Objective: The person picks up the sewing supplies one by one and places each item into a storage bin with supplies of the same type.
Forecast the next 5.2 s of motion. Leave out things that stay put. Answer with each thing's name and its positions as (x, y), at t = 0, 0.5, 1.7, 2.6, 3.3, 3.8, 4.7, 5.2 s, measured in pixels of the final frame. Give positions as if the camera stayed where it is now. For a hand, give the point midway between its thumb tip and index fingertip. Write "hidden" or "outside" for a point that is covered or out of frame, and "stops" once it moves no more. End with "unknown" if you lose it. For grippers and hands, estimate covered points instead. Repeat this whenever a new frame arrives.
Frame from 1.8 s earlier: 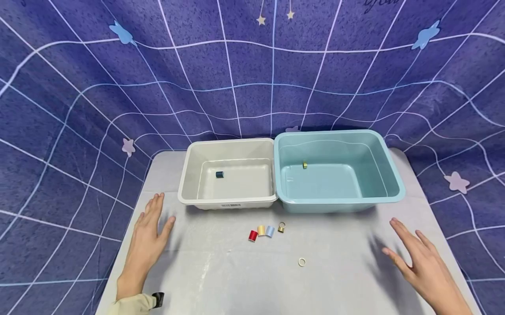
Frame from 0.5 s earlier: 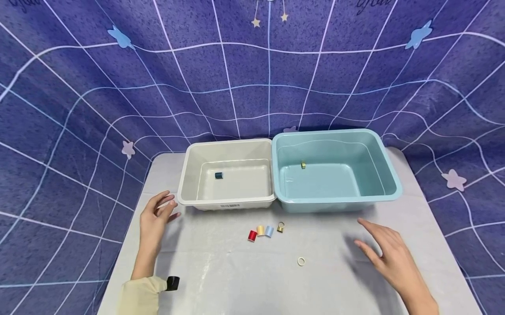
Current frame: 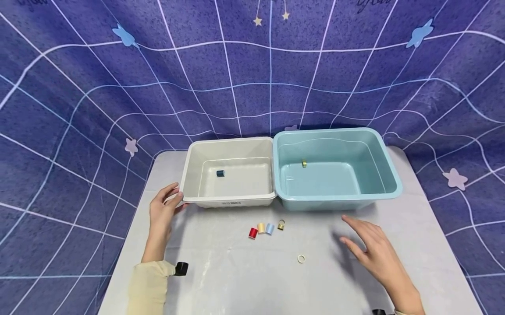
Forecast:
light blue thread spool: (270, 228) (270, 228) (270, 228) (269, 229) (269, 227) (262, 227) (252, 209) (250, 193)
right hand: (337, 229) (327, 232) (277, 231) (264, 229) (265, 228) (257, 226) (247, 211) (246, 193)

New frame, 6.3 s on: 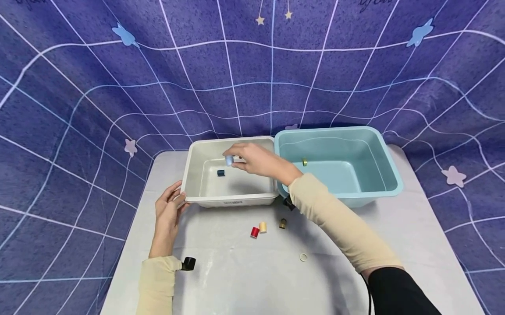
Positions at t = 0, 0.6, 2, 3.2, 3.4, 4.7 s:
light blue thread spool: (229, 160) (218, 154) (221, 164) hidden hidden hidden
right hand: (222, 161) (211, 154) (217, 164) (225, 167) (226, 165) (218, 170)

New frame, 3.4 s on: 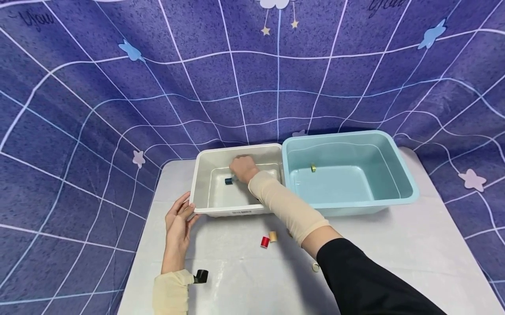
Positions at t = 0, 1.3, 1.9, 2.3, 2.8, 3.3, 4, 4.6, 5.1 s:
right hand: (233, 172) (226, 180) (234, 196) (249, 211) (263, 234) (278, 242) (286, 237) stops

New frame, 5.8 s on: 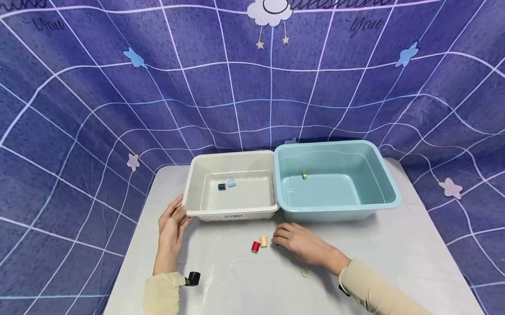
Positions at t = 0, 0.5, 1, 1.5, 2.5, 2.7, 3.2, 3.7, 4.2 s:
brass ring thimble: hidden (278, 239) (284, 238) (292, 233) (312, 174) (313, 162) (315, 152) (319, 169) hidden
right hand: (272, 242) (273, 241) (276, 241) (289, 236) (307, 175) (307, 165) (310, 152) (308, 164) (305, 172)

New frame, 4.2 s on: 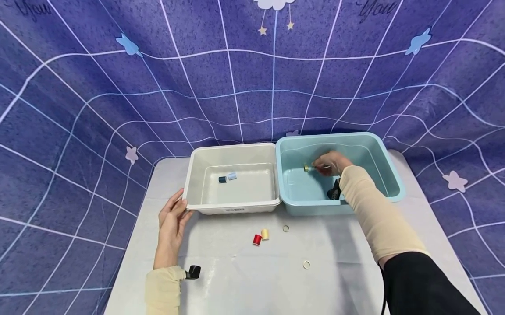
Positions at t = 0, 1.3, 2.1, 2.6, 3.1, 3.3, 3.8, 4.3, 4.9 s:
right hand: (307, 166) (297, 171) (295, 171) (296, 180) (303, 176) (302, 176) (300, 177) (304, 174) (309, 173)

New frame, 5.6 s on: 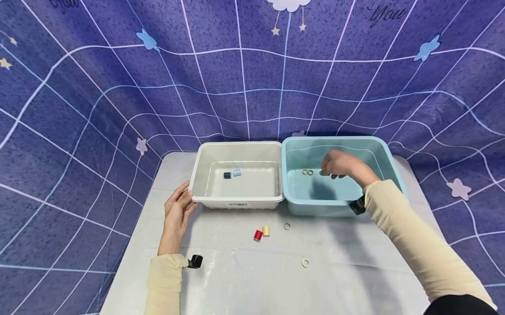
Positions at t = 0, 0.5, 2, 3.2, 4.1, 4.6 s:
right hand: (316, 172) (311, 173) (282, 218) (280, 226) (280, 231) (282, 232)

